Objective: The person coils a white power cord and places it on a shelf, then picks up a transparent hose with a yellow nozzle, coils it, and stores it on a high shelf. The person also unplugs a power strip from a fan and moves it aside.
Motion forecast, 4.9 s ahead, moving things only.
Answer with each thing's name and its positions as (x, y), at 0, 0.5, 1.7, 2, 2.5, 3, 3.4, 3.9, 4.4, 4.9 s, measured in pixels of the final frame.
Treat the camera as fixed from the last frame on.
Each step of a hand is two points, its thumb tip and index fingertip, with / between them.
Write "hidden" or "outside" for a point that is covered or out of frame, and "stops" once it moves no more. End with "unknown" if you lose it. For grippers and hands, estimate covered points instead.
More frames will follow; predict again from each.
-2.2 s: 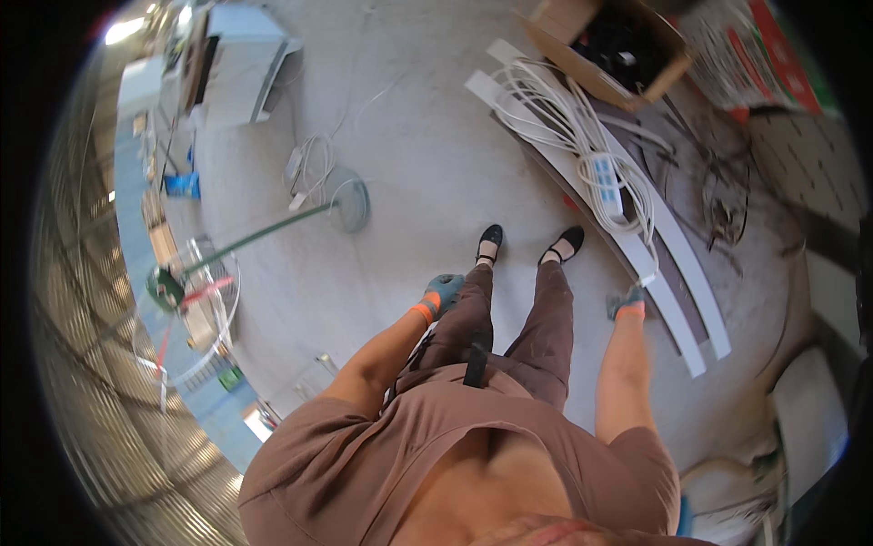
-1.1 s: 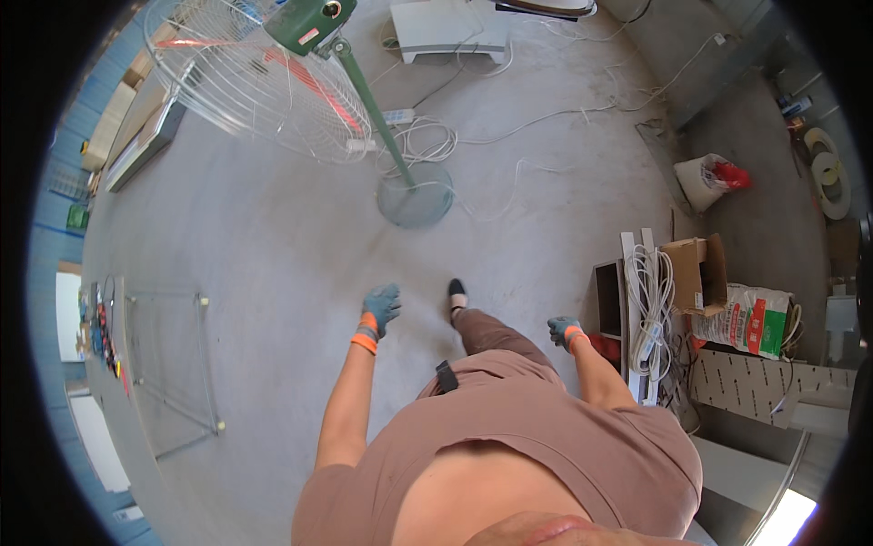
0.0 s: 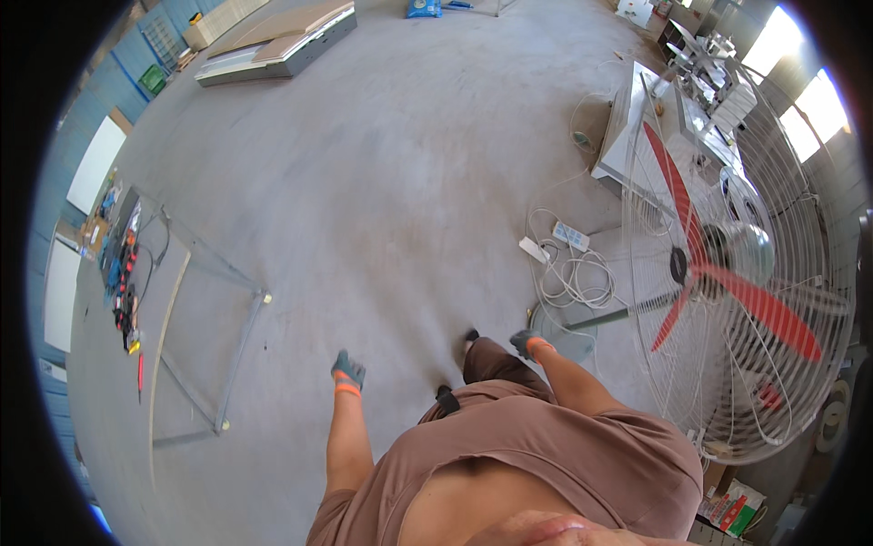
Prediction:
left hand: (342, 348)/(347, 353) (344, 277)/(345, 284) (381, 71)/(376, 81) (388, 52)/(385, 62) (486, 7)/(486, 10) (475, 11)/(471, 17) (543, 0)/(540, 2) (564, 8)/(561, 10) (588, 13)/(586, 15) (597, 21)/(593, 21)
right hand: (512, 344)/(514, 347) (509, 256)/(516, 259) (481, 60)/(483, 67) (496, 52)/(499, 58) (519, 61)/(519, 68) (559, 19)/(560, 24) (573, 30)/(572, 31) (604, 24)/(604, 28) (610, 30)/(610, 34) (617, 38)/(619, 42)

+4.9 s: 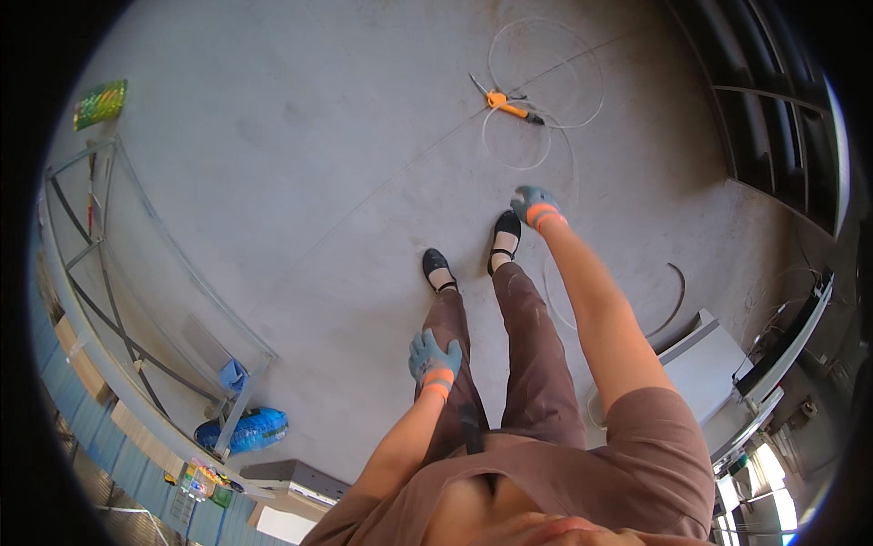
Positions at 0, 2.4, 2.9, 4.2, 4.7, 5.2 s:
transparent hose with yellow air nozzle: (513, 109) (615, 407) (654, 349) (616, 458) (661, 461) (638, 478)
left hand: (453, 344)/(427, 330) (591, 363)/(590, 350) (668, 530)/(665, 526) (626, 483)/(622, 484) (620, 540)/(621, 536) outside/(610, 545)
right hand: (509, 204)/(518, 191) outside (672, 522)/(668, 505) outside outside outside/(621, 544)

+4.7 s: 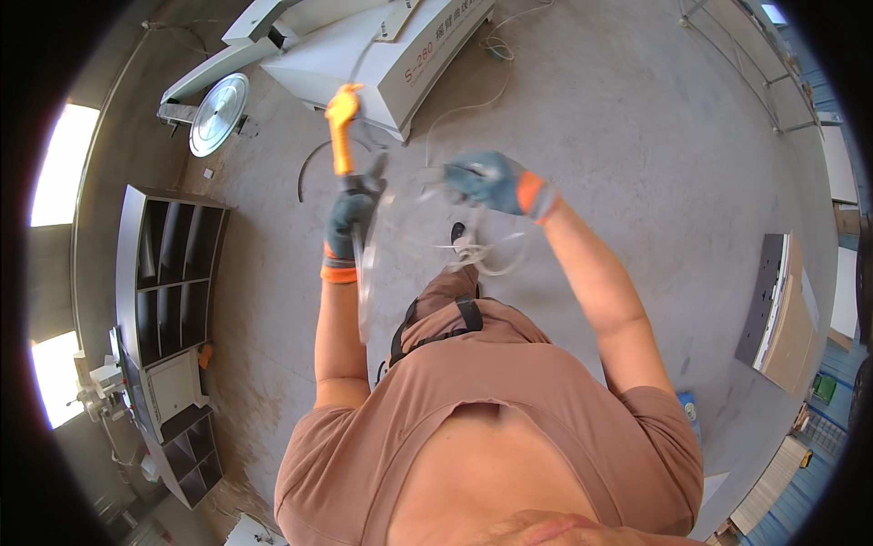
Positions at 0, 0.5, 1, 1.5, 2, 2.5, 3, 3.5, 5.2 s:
transparent hose with yellow air nozzle: (341, 136) (423, 50) (437, 29) (486, 24) (469, 16) (475, 4) outside outside outside
left hand: (356, 195)/(366, 179) (453, 91)/(462, 79) (495, 48)/(496, 48) (524, 51)/(505, 51) (506, 47)/(492, 46) (498, 40)/(485, 37) (499, 28)/(491, 31) (496, 47)/(495, 51) (516, 8)/(514, 14)
right hand: (442, 173)/(440, 186) (446, 43)/(447, 50) (482, 50)/(468, 41) (538, 37)/(515, 26) (470, 25)/(472, 25) (477, 11)/(468, 15) outside outside outside

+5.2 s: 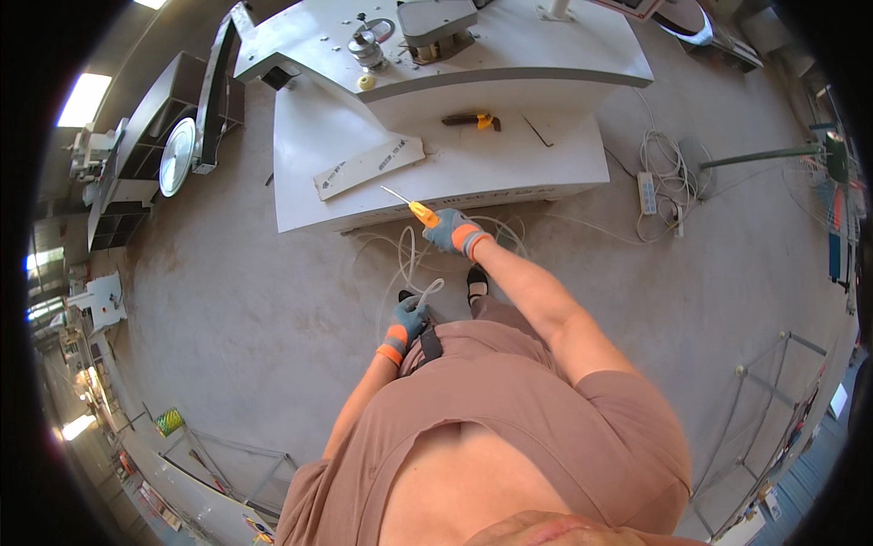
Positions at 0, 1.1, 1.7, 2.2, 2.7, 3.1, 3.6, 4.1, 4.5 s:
transparent hose with yellow air nozzle: (427, 216) (399, 129) (294, 130) (419, 112) (631, 121) (534, 197) (432, 209) (276, 390) (239, 411)
left hand: (425, 303)/(426, 299) (381, 309)/(387, 312) (367, 317)/(371, 318) (401, 308)/(405, 308) (420, 301)/(422, 301) (435, 304)/(434, 306) (372, 381)/(374, 378) (288, 424)/(295, 417) (274, 410)/(263, 416)
right hand: (428, 233)/(435, 229) (383, 150)/(392, 157) (282, 155)/(300, 156) (399, 128)/(412, 141) (593, 116)/(592, 126) (531, 197)/(539, 206) (439, 192)/(449, 202) (282, 398)/(283, 391) (246, 424)/(249, 423)

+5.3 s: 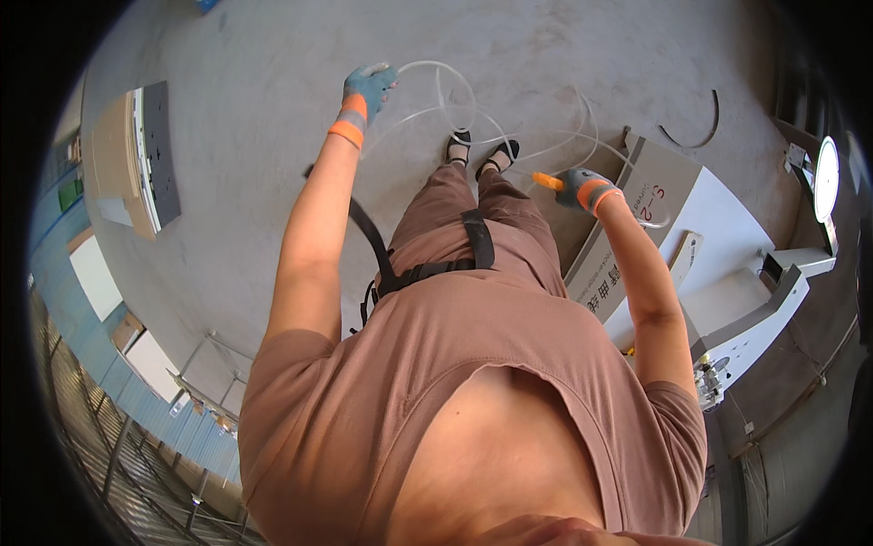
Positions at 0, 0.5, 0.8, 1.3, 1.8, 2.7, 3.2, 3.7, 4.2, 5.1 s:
transparent hose with yellow air nozzle: (550, 182) (577, 212) (552, 199) (553, 215) (541, 181) (505, 272) (480, 294) (575, 345) (696, 304) (711, 450)
left hand: (396, 72)/(390, 68) (415, 72)/(410, 70) (424, 70)/(418, 67) (422, 75)/(418, 73) (432, 52)/(425, 44) (451, 26)/(450, 24) (482, 73)/(486, 54) (497, 344)/(552, 304) (611, 343)/(608, 325) outside
right hand: (563, 198)/(565, 194) (592, 220)/(593, 219) (566, 210)/(567, 208) (569, 235)/(569, 235) (547, 194)/(549, 194) (503, 308)/(491, 289) (473, 303)/(481, 303) (583, 343)/(582, 316) (513, 330)/(515, 292) (601, 309)/(659, 328)

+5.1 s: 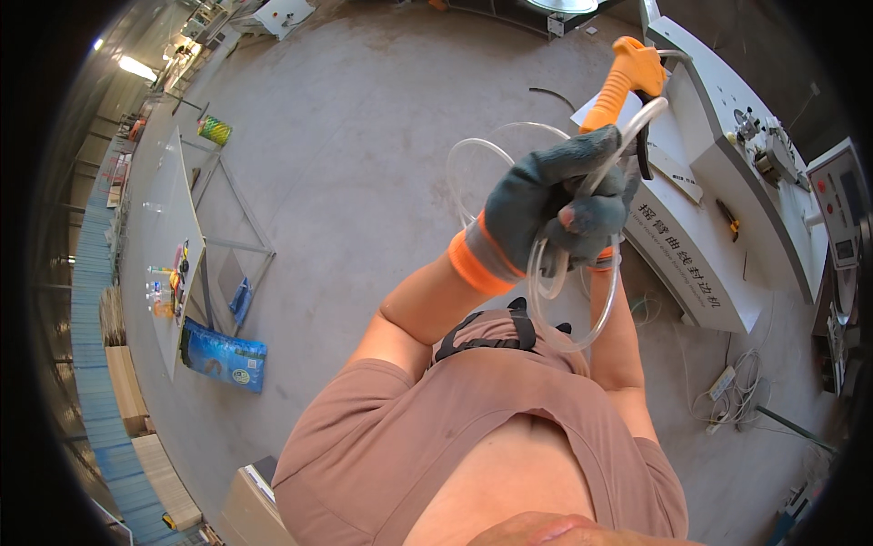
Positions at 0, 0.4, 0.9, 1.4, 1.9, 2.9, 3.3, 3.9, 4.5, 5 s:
transparent hose with yellow air nozzle: (611, 98) (573, 68) (291, 21) (258, 73) (289, 76) (732, 309) (734, 381) hidden hidden hidden
left hand: (593, 125)/(583, 190) (540, 107)/(528, 155) (283, 32)/(296, 27) (279, 67)/(277, 79) (295, 68)/(296, 82) (706, 329)/(712, 328) (719, 400)/(716, 414) unknown
right hand: (594, 188)/(628, 157) (570, 179)/(541, 168) (531, 295)/(519, 282) (586, 293)/(592, 290) (607, 279)/(612, 282) (775, 353)/(759, 345) (772, 373)/(750, 367) (569, 433)/(580, 415) (631, 514)/(628, 497) outside/(602, 545)

